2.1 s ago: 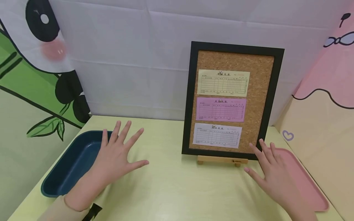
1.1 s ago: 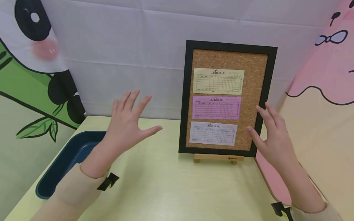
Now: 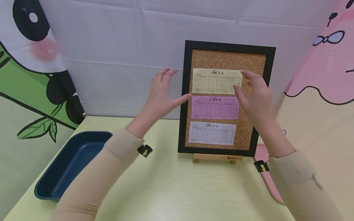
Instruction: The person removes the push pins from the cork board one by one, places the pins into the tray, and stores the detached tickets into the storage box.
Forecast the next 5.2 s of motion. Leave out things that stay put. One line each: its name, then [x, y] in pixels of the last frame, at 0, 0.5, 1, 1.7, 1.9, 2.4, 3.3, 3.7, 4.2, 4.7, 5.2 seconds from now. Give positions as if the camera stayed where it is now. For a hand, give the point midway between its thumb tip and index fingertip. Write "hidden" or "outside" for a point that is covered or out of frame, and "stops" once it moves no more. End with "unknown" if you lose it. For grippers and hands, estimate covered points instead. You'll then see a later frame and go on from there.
left hand: [179, 83] [190, 77] [193, 75] [194, 77] [194, 79] stops
right hand: [233, 79] [217, 69] [211, 70] stops

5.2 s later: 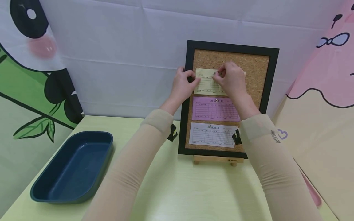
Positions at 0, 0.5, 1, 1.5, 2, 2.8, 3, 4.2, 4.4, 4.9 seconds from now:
yellow paper ticket: [219, 82] [219, 83] [216, 80] [212, 79] [208, 77] [197, 79] [196, 81] [155, 96] [145, 100] [124, 112]
small metal push pin: [217, 72] [218, 72] [222, 68] [228, 64] [240, 62] [266, 66] [272, 68] [294, 99] [295, 105] [293, 118]
left hand: [193, 80] [193, 80] [191, 79] [188, 77] [183, 76] [168, 74] [165, 75] [122, 84] [112, 87] [94, 98]
right hand: [214, 73] [215, 71] [218, 69] [225, 64] [237, 62] [265, 66] [272, 68] [294, 100] [294, 106] [292, 118]

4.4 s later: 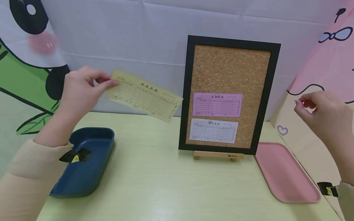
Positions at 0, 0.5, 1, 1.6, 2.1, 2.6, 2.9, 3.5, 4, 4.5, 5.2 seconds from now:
yellow paper ticket: [145, 96] [123, 108] [108, 117] [96, 133] [86, 146] [80, 156] [84, 162] stops
small metal push pin: [296, 101] [294, 114] [289, 125] [285, 135] [281, 142] [279, 145] [277, 150] [274, 162] [274, 164] stops
left hand: [112, 83] [94, 94] [85, 103] [77, 115] [73, 126] [74, 135] [79, 141] [85, 144] [90, 143] [93, 138] [92, 127]
right hand: [295, 102] [292, 114] [287, 126] [281, 136] [277, 143] [274, 147] [272, 152] [269, 163] [268, 165] [269, 164] [274, 155]

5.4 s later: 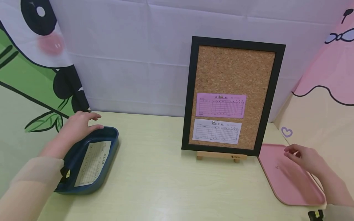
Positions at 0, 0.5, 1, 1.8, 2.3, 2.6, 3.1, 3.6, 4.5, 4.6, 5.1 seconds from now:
left hand: [99, 123] [104, 117] [108, 112] [130, 113] [150, 111] [162, 109] [175, 109] [186, 105] [194, 99] stops
right hand: [278, 153] [281, 144] [282, 139] [274, 128] [259, 119] [248, 116] [233, 112] [222, 106] [216, 97] stops

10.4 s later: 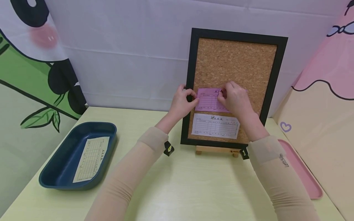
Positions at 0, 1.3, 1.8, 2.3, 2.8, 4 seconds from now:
pink paper ticket: [220, 101] [218, 101] [214, 99] [213, 106] [209, 111] [168, 114]
small metal push pin: [221, 91] [226, 93] [235, 93] [245, 94] [257, 96] [283, 111]
left hand: [192, 99] [192, 98] [187, 95] [184, 97] [180, 101] [137, 100]
right hand: [216, 92] [222, 93] [233, 93] [241, 94] [254, 97] [280, 112]

